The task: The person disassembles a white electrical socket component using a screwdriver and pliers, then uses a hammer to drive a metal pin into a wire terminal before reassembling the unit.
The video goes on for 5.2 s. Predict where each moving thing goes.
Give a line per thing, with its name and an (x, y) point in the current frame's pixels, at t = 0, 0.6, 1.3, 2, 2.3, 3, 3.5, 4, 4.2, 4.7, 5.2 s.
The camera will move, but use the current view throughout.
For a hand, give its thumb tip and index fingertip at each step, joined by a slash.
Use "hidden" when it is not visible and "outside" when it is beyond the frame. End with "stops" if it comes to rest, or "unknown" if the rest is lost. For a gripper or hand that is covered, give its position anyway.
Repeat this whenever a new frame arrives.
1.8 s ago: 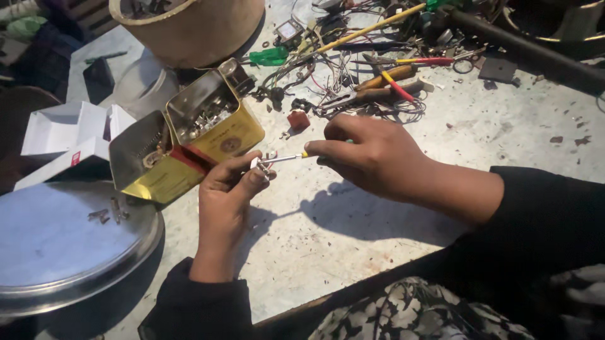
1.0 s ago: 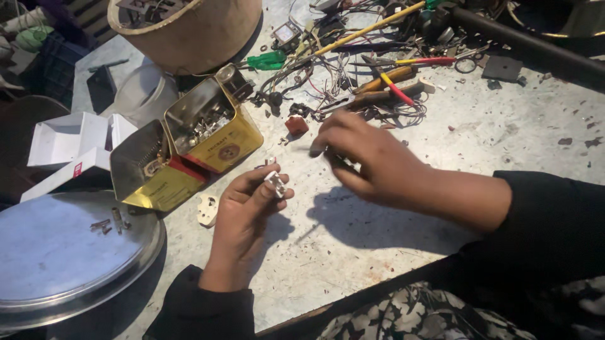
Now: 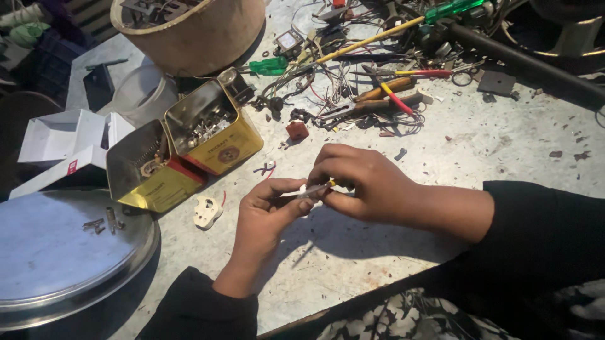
green-handled screwdriver with yellow collar: (332, 183) (331, 209) (331, 194) (334, 192) (335, 201) (279, 181) (97, 201) (100, 196) (108, 198) (101, 189) (102, 193)
small white socket component: (308, 191) (308, 205) (307, 203) (307, 198) (311, 201) (270, 184) hidden hidden hidden hidden hidden
left hand: (305, 204)/(303, 183) (299, 200)/(310, 196) (301, 202)/(308, 191) (300, 199)/(306, 187) (300, 200)/(310, 189) (273, 173)/(284, 162) (272, 188)/(283, 173) (278, 187)/(288, 171) (277, 185)/(288, 169) (277, 188)/(287, 173) (272, 190)/(281, 174)
right hand: (325, 198)/(316, 182) (327, 215)/(315, 197) (324, 207)/(313, 189) (324, 201)/(311, 188) (322, 204)/(312, 187) (267, 190)/(259, 172) (93, 220)/(102, 205) (97, 209)/(106, 196) (103, 212)/(108, 200) (96, 214)/(103, 201) (100, 213)/(109, 198)

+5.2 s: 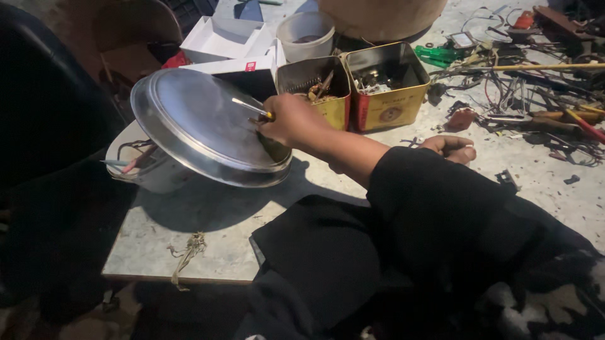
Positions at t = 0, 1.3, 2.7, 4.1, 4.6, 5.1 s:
green-handled screwdriver with yellow collar: (269, 115) (499, 133) (477, 168) (445, 182) (476, 163) (475, 156)
left hand: (437, 169)/(442, 160) (437, 168)/(437, 155) (429, 141)/(433, 129) (415, 174)/(422, 162) (452, 165)/(453, 149) (442, 158)/(443, 151)
right hand: (262, 131)/(269, 123) (482, 148)/(487, 122) (474, 175)/(458, 158) (442, 189)/(445, 180) (461, 169)/(455, 171) (460, 161)/(449, 169)

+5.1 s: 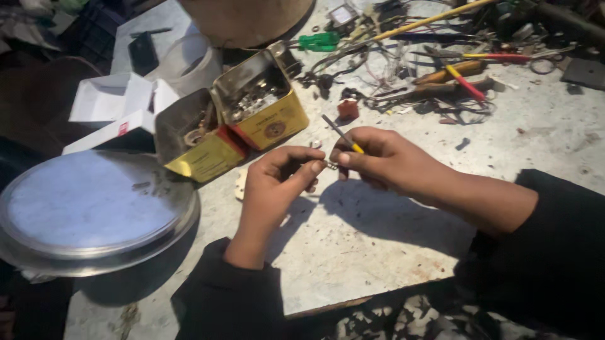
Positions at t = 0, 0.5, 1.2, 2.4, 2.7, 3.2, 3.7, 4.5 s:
green-handled screwdriver with yellow collar: (357, 148) (361, 143) (366, 143) (423, 113) (402, 156) (390, 147) (377, 159) (373, 151)
white socket component with metal terminals: hidden hidden hidden (413, 166) (398, 165) (361, 160) (321, 148) (319, 144)
small metal terminal: (331, 165) (138, 179) (156, 180) hidden hidden hidden hidden hidden
left hand: (318, 165)/(322, 153) (135, 175)/(129, 170) (152, 176)/(150, 174) (347, 206)/(352, 192) (343, 194)/(345, 188) (358, 176)/(349, 153) (318, 160)/(314, 125) (315, 155)/(315, 133)
right hand: (341, 160)/(337, 168) (348, 158)/(344, 140) (353, 160)/(349, 142) (410, 127)/(406, 114) (402, 169)/(386, 156) (374, 164)/(370, 165) (398, 188)/(360, 152) (390, 174)/(350, 139)

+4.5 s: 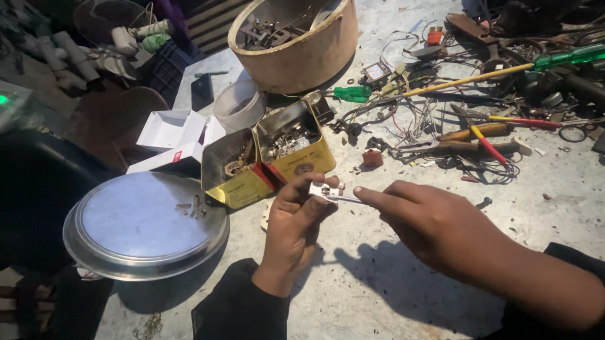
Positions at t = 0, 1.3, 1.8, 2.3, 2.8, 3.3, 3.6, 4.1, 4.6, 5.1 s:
green-handled screwdriver with yellow collar: (376, 203) (384, 211) (377, 209) (385, 198) (383, 206) (389, 200) (385, 200) (419, 194) (405, 189) (395, 195)
white socket component with metal terminals: (326, 192) (332, 198) (340, 198) (323, 195) (342, 208) (356, 209) (342, 198) (364, 212) (360, 204) (330, 186)
left hand: (322, 200)/(325, 180) (334, 204)/(332, 188) (337, 206)/(338, 191) (313, 197)/(312, 179) (333, 199)/(331, 196) (360, 221)/(355, 196) (342, 207)/(344, 181) (364, 219)/(361, 199) (357, 216)/(357, 193) (330, 196)/(327, 175)
right hand: (392, 226)/(354, 190) (389, 226)/(363, 196) (382, 228)/(362, 200) (382, 214)/(373, 193) (370, 234)/(362, 193) (379, 218)/(368, 198) (379, 218)/(375, 183) (424, 200)/(415, 190) (407, 200)/(402, 183) (401, 213)/(387, 187)

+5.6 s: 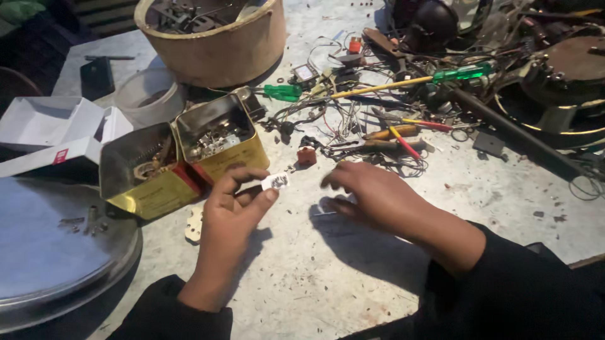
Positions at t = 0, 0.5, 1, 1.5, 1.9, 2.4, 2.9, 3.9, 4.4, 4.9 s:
white socket component with metal terminals: (275, 182) (288, 193) (287, 185) (288, 174) (309, 173) (378, 121) (350, 141) (336, 153) (357, 172) (342, 149)
brown-handled pliers: (371, 145) (364, 147) (402, 112) (318, 214) (308, 209) (295, 182) (304, 191) (305, 193) (313, 204) (307, 196)
left hand: (272, 191)/(265, 172) (284, 201)/(279, 182) (282, 197)/(276, 182) (277, 188)/(275, 180) (307, 216)/(297, 182) (305, 215)/(296, 194) (302, 215)/(297, 196) (310, 219)/(290, 202) (312, 236)/(296, 197) (311, 227)/(312, 210)
right hand: (339, 206)/(327, 192) (367, 148)/(357, 135) (385, 100)/(381, 92) (330, 213)/(316, 168) (322, 211)/(312, 184) (381, 131)/(395, 120) (355, 152)/(345, 120) (339, 176)/(333, 132) (328, 205)/(319, 189) (337, 183)/(323, 144)

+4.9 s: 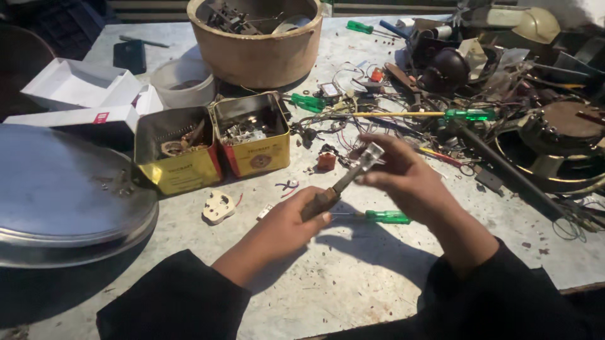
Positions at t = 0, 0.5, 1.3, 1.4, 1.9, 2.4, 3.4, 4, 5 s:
white socket component with metal terminals: (372, 155) (369, 161) (370, 159) (371, 159) (382, 168) (385, 167) (381, 216) (356, 222) (354, 230)
brown-handled pliers: (333, 193) (329, 191) (328, 194) (329, 195) (346, 213) (345, 199) (329, 225) (316, 230) (318, 240)
dark-handled hammer: (506, 170) (506, 170) (506, 170) (506, 170) (506, 170) (506, 170) (510, 166) (495, 164) (430, 238)
left hand: (334, 220)/(333, 206) (327, 216)/(320, 198) (331, 216)/(320, 205) (333, 221)/(324, 204) (349, 243)/(345, 231) (337, 228)/(334, 190) (332, 248)/(312, 235) (322, 235)/(303, 226) (322, 242)/(302, 233)
right hand: (363, 184)/(354, 149) (379, 163)/(367, 146) (377, 168)/(366, 141) (375, 169)/(363, 143) (369, 199)/(360, 185) (363, 185)/(362, 175) (493, 149)/(493, 145) (493, 163)/(504, 152) (422, 256)/(403, 213)

